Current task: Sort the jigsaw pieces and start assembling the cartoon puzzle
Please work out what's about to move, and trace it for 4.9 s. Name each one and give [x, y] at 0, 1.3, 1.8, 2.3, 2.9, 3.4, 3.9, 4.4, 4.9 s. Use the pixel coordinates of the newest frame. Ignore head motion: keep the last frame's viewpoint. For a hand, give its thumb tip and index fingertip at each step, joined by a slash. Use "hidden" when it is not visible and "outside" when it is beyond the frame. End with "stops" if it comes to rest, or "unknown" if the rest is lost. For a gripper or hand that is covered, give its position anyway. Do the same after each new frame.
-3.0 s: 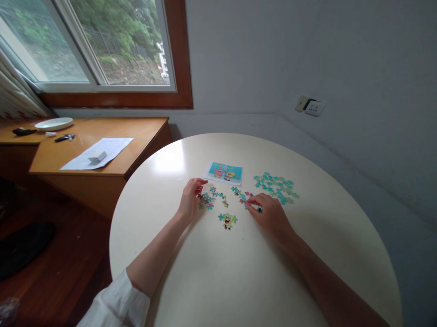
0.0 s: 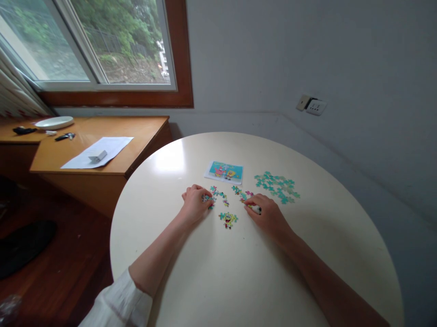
pink and blue jigsaw piece: [211, 201] [207, 196] [211, 197] [212, 198] [221, 206] [211, 200] hidden hidden hidden
left hand: [211, 201]/[212, 198] [206, 196]/[210, 195] [210, 195]/[214, 197] [209, 196]/[215, 197] [215, 206]/[222, 208] [206, 196]/[210, 198] stops
right hand: [247, 205]/[244, 206] [247, 205]/[244, 206] [247, 205]/[244, 207] [247, 205]/[244, 206] [246, 205]/[244, 206] [247, 205]/[244, 207] [248, 204]/[245, 206] [251, 201]/[245, 194] [249, 202]/[242, 196]

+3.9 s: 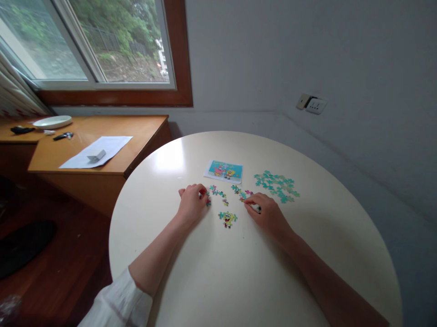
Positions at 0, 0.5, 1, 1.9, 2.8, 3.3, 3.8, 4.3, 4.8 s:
green and yellow jigsaw piece: hidden [243, 194] [244, 194] [251, 213] stops
right hand: [248, 204]/[244, 205] [251, 200]/[244, 194] [248, 201]/[242, 195] [249, 200]/[246, 195] [254, 202]/[246, 200] stops

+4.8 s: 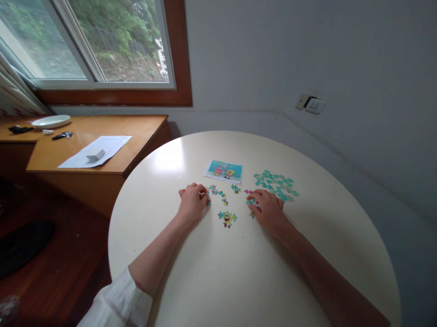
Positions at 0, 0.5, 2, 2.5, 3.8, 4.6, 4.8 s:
teal jigsaw piece: [249, 203] [250, 203] [236, 204] stops
left hand: [203, 195]/[207, 196] [203, 195]/[207, 195] [235, 201]/[227, 213] [237, 210]/[232, 211] [237, 208]/[229, 207] stops
right hand: [252, 204]/[247, 201] [252, 204]/[247, 202] [242, 205]/[237, 205] stops

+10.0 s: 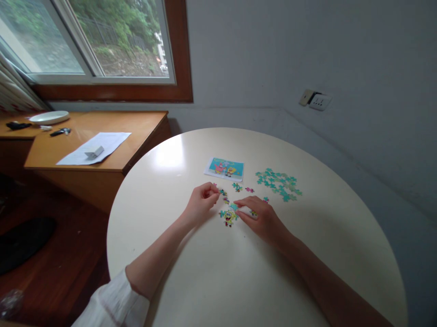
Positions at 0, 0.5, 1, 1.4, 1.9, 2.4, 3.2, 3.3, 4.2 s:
left hand: [221, 195]/[217, 197] [220, 195]/[215, 197] [220, 195]/[215, 197] [221, 195]/[215, 198] [221, 195]/[215, 198] [221, 196]/[216, 198] [213, 190]/[211, 191] [212, 189]/[209, 191] [204, 187]/[206, 187]

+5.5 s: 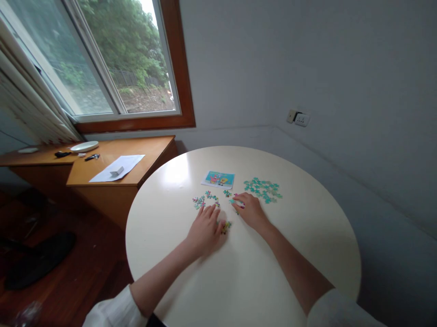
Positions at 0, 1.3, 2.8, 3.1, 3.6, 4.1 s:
blue and pink patterned jigsaw piece: hidden [203, 199] [204, 199] [204, 197] [211, 206] [207, 200]
left hand: [223, 221]/[222, 212] [204, 201]/[204, 198] [202, 201]/[205, 200] [203, 197]/[205, 198] [212, 205]/[211, 205] [208, 199]/[207, 200]

